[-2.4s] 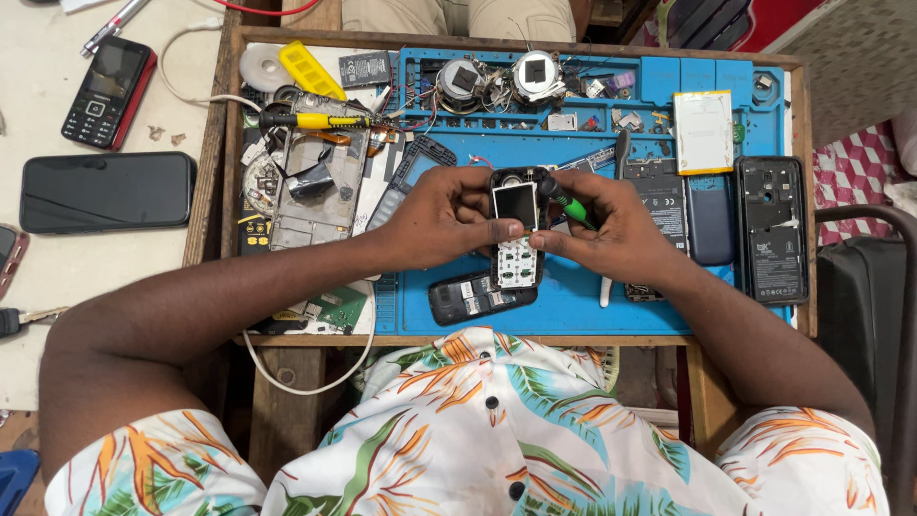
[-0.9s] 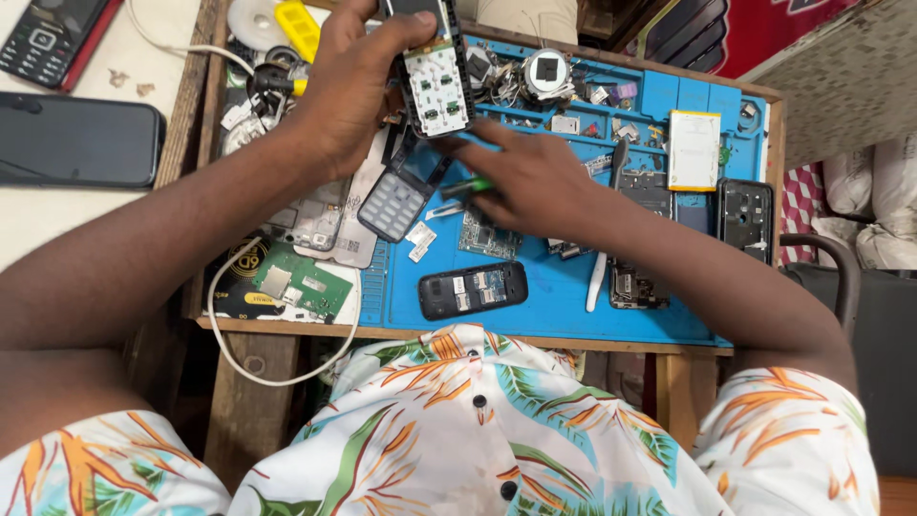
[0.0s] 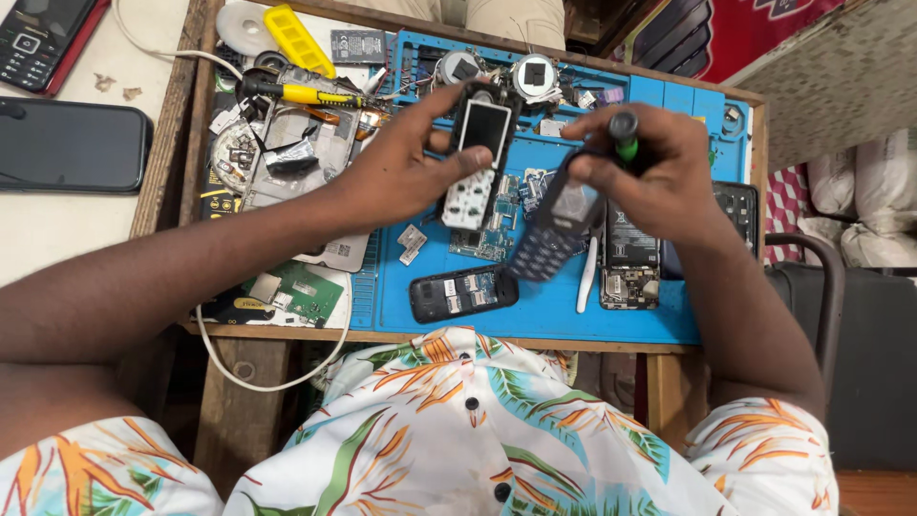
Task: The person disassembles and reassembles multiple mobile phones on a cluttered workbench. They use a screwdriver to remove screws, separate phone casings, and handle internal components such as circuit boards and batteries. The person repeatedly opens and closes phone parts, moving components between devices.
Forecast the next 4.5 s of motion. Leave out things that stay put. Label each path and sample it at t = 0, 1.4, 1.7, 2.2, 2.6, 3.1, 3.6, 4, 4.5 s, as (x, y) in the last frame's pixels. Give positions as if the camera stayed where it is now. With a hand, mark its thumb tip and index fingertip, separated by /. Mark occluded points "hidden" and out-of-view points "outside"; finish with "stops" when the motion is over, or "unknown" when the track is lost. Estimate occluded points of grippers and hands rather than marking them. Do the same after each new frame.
keypad phone body: (477, 161) (496, 197) (496, 200) (497, 205) (496, 205) (497, 189) (510, 253) stops
dark blue phone front cover with keypad: (559, 218) (502, 193) (502, 195) (498, 203) (497, 205) (498, 189) (516, 253) stops
green and black screwdriver: (625, 140) (539, 95) (538, 99) (527, 113) (525, 124) (563, 115) (594, 202) (583, 204) (577, 209)
left hand: (484, 158)/(481, 86) (498, 199)/(506, 145) (496, 201)/(506, 147) (493, 191)/(509, 143) (489, 185)/(507, 135) (484, 173)/(506, 106) (514, 246)/(554, 172) (507, 222)/(532, 188) (506, 205)/(534, 192)
right hand: (573, 165)/(575, 134) (501, 120)/(503, 122) (506, 120)/(504, 123) (494, 138)/(494, 132) (487, 141)/(491, 126) (529, 141)/(533, 135) (544, 217)/(553, 207) (531, 226)/(539, 208) (534, 212)/(534, 199)

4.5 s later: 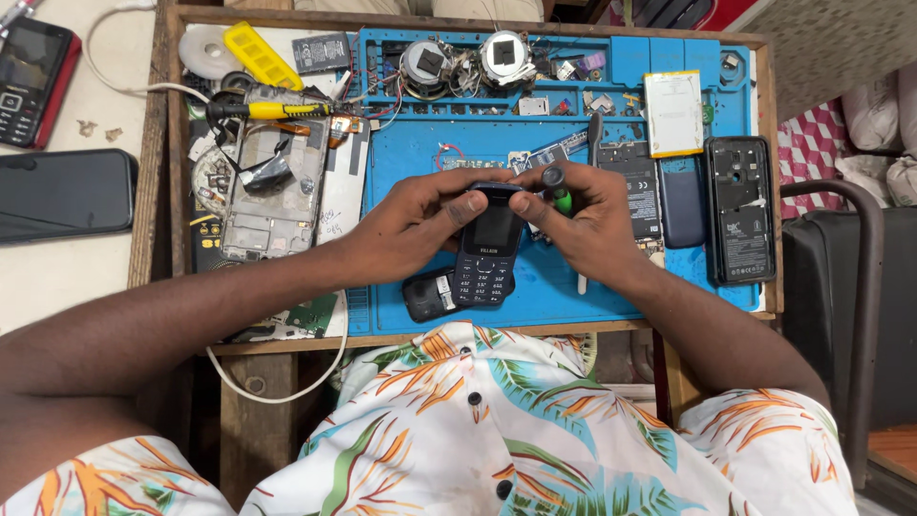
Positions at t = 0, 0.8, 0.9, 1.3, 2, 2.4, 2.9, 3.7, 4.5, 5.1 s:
keypad phone body: (489, 247) (482, 240) (490, 241) (494, 241) (497, 246) (478, 220) (478, 233) (472, 219) (486, 225) (487, 196)
dark blue phone front cover with keypad: (489, 247) (482, 240) (490, 244) (494, 244) (497, 249) (478, 220) (478, 233) (472, 221) (486, 228) (487, 196)
green and black screwdriver: (560, 193) (562, 190) (581, 198) (580, 209) (592, 225) (548, 223) (558, 227) (562, 218) (598, 226) (600, 192)
left hand: (479, 200)/(512, 182) (475, 206)/(503, 177) (479, 223)/(508, 185) (484, 231)/(513, 193) (498, 248)/(515, 208) (457, 181)/(477, 156) (479, 220)/(481, 210) (476, 226)/(478, 197) (482, 229)/(480, 208) (457, 188)/(480, 176)
right hand: (517, 201)/(516, 188) (513, 218)/(517, 191) (522, 228)/(527, 204) (525, 238)/(534, 205) (525, 246)/(536, 219) (504, 249)/(513, 233) (514, 245)/(525, 246) (521, 227)/(517, 213) (541, 220)/(538, 207) (547, 205)/(540, 191)

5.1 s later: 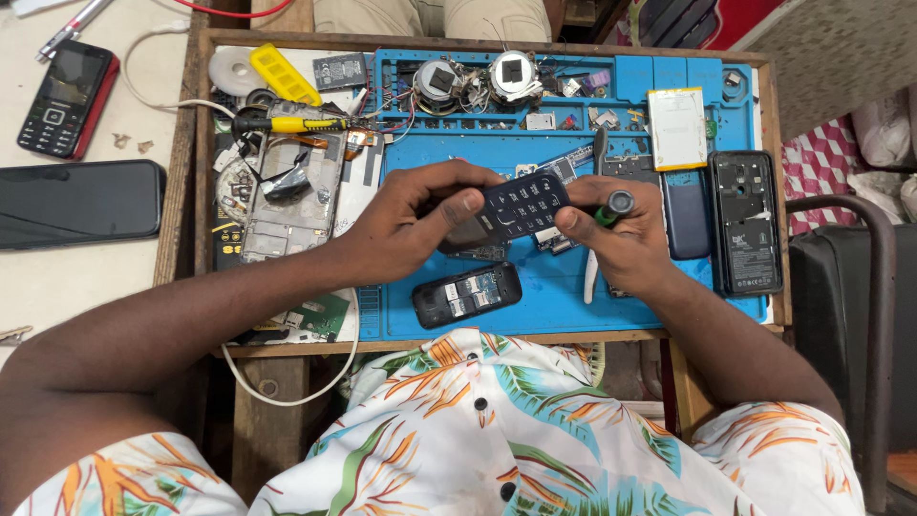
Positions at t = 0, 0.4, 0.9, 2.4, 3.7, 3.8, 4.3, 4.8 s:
keypad phone body: (504, 211) (511, 268) (503, 245) (499, 229) (509, 222) (512, 216) (514, 200) (509, 213)
dark blue phone front cover with keypad: (504, 211) (511, 268) (503, 245) (499, 229) (509, 225) (512, 218) (514, 200) (509, 216)
green and black screwdriver: (613, 209) (589, 223) (575, 230) (572, 229) (586, 222) (597, 212) (608, 189) (587, 213)
left hand: (476, 202)/(498, 192) (500, 264)/(516, 228) (485, 211)/(493, 209) (465, 186)/(482, 176) (477, 207)/(488, 197) (471, 197)/(477, 193) (454, 161)/(464, 190) (476, 205)/(484, 172)
right hand: (561, 221)/(555, 207) (553, 234)/(542, 234) (533, 239)/(524, 228) (536, 233)/(538, 222) (546, 228)/(545, 208) (557, 218)/(553, 200) (571, 198)/(564, 185) (544, 217)/(546, 199)

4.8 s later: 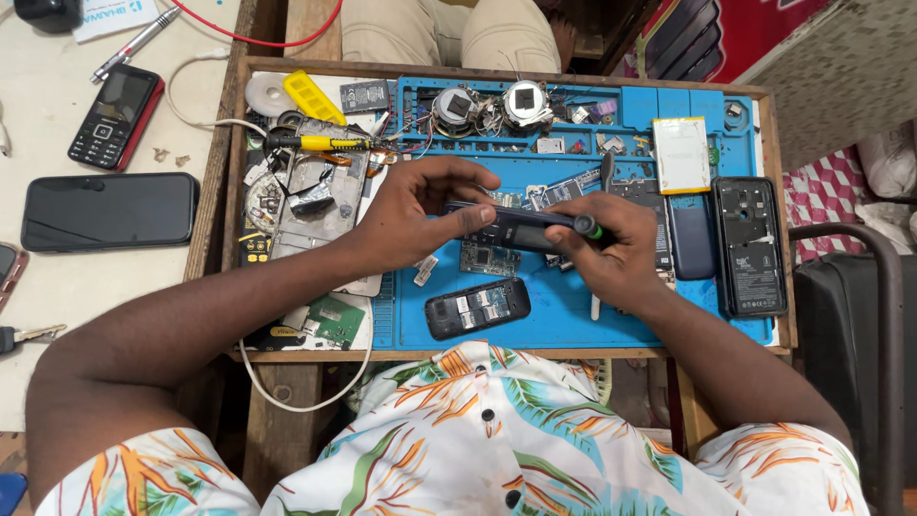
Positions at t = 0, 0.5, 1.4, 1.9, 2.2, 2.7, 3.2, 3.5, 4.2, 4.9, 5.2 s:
keypad phone body: (516, 226) (514, 229) (524, 234) (544, 216) (532, 218) (531, 211) (529, 204) (525, 189) (494, 173) (490, 187) (494, 291)
dark blue phone front cover with keypad: (516, 229) (514, 232) (524, 234) (545, 216) (532, 218) (531, 211) (529, 204) (525, 193) hidden hidden hidden
green and black screwdriver: (590, 228) (590, 233) (615, 207) (640, 186) (633, 196) (625, 194) (610, 203) (617, 204) (661, 176) (694, 162) (688, 167)
left hand: (484, 219)/(492, 187) (488, 233)/(490, 201) (476, 239)/(515, 211) (495, 283)/(510, 246) (496, 251)/(511, 214) (490, 217)/(503, 204) (480, 192)/(494, 202) (472, 196)/(479, 175) (463, 199)/(472, 167) (451, 172)/(457, 158) (473, 271)/(480, 250)
right hand: (549, 231)/(551, 214) (547, 234)/(550, 217) (570, 213)/(566, 203) (605, 186)/(586, 183) (591, 198)/(579, 192) (585, 193)/(576, 189) (563, 220)/(566, 200) (570, 215)/(576, 197) (663, 170)/(642, 147) (671, 168)/(742, 121) (666, 177)/(733, 126)

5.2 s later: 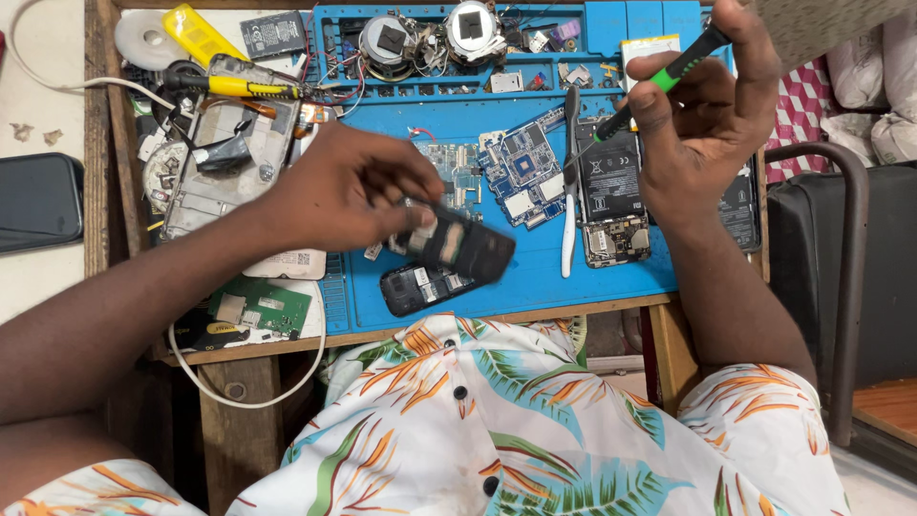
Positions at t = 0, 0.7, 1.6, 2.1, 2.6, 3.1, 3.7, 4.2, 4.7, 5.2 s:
keypad phone body: (451, 241) (446, 221) (440, 237) stops
green and black screwdriver: (665, 79) (588, 125) (543, 170) (580, 147) (753, 78) (779, 80) (754, 107) (733, 112) (698, 116) (691, 115)
metal smartphone frame with white panel: (229, 169) (229, 169) (229, 169) (229, 169) (229, 169) (229, 169) (231, 188) (241, 211) (247, 182) (124, 129)
yellow soldering iron: (232, 86) (232, 86) (232, 86) (232, 86) (232, 86) (232, 86) (281, 131) (316, 163) (350, 150) (327, 174)
grey-green circuit board with red wire: (451, 175) (451, 175) (445, 173) (439, 157) (429, 160) stops
blue circuit board: (524, 173) (524, 173) (519, 160) (533, 157) (536, 149) stops
left hand: (425, 223)/(431, 198) (429, 211)/(428, 195) (417, 207)/(445, 176) (423, 178)/(410, 133) (438, 213)/(445, 172) (416, 234)/(438, 190) (303, 193)/(305, 52) (307, 202)/(303, 93) (317, 165)/(310, 61) (218, 64)/(216, 69)
right hand: (639, 93)/(720, 23) (566, 143)/(615, 65) (521, 198)/(583, 150) (553, 160)/(625, 134) (729, 86)/(854, 40) (781, 99)/(879, 64) (723, 129)/(746, 112) (703, 137)/(763, 85) (671, 135)/(732, 89) (663, 130)/(721, 73)

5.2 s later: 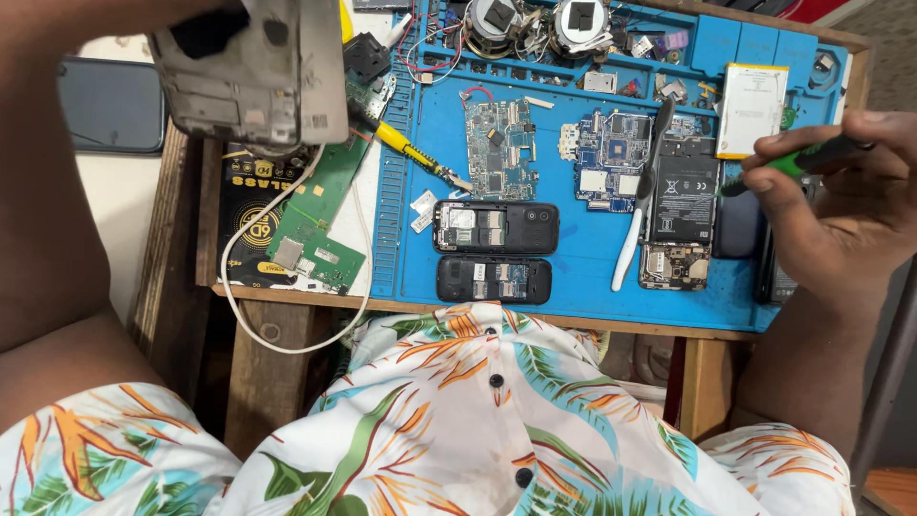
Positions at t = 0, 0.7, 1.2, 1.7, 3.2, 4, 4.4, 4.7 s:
green and black screwdriver: (795, 162) (672, 181) hidden hidden (647, 166) (605, 146) (612, 139) (677, 99)
metal smartphone frame with white panel: (241, 69) (611, 123) (848, 128) (804, 157) (782, 137) stops
yellow soldering iron: (393, 139) (393, 139) (393, 139) (393, 139) (394, 132) (385, 121) (391, 129) (392, 126)
left hand: (346, 22)/(333, 26) (676, 71)/outside (479, 147)/(496, 38) (389, 147)/(398, 88) (358, 130)/(366, 107) (361, 122)/(360, 106) (380, 140)/(375, 98) (440, 252)/(463, 210)
right hand: (758, 171)/(843, 126) (625, 191)/(622, 172) (908, 130)/(870, 149) (856, 176)/(828, 187) (637, 193)/(645, 107) (589, 175)/(616, 120) (595, 171)/(636, 102) (637, 123)/(746, 61)

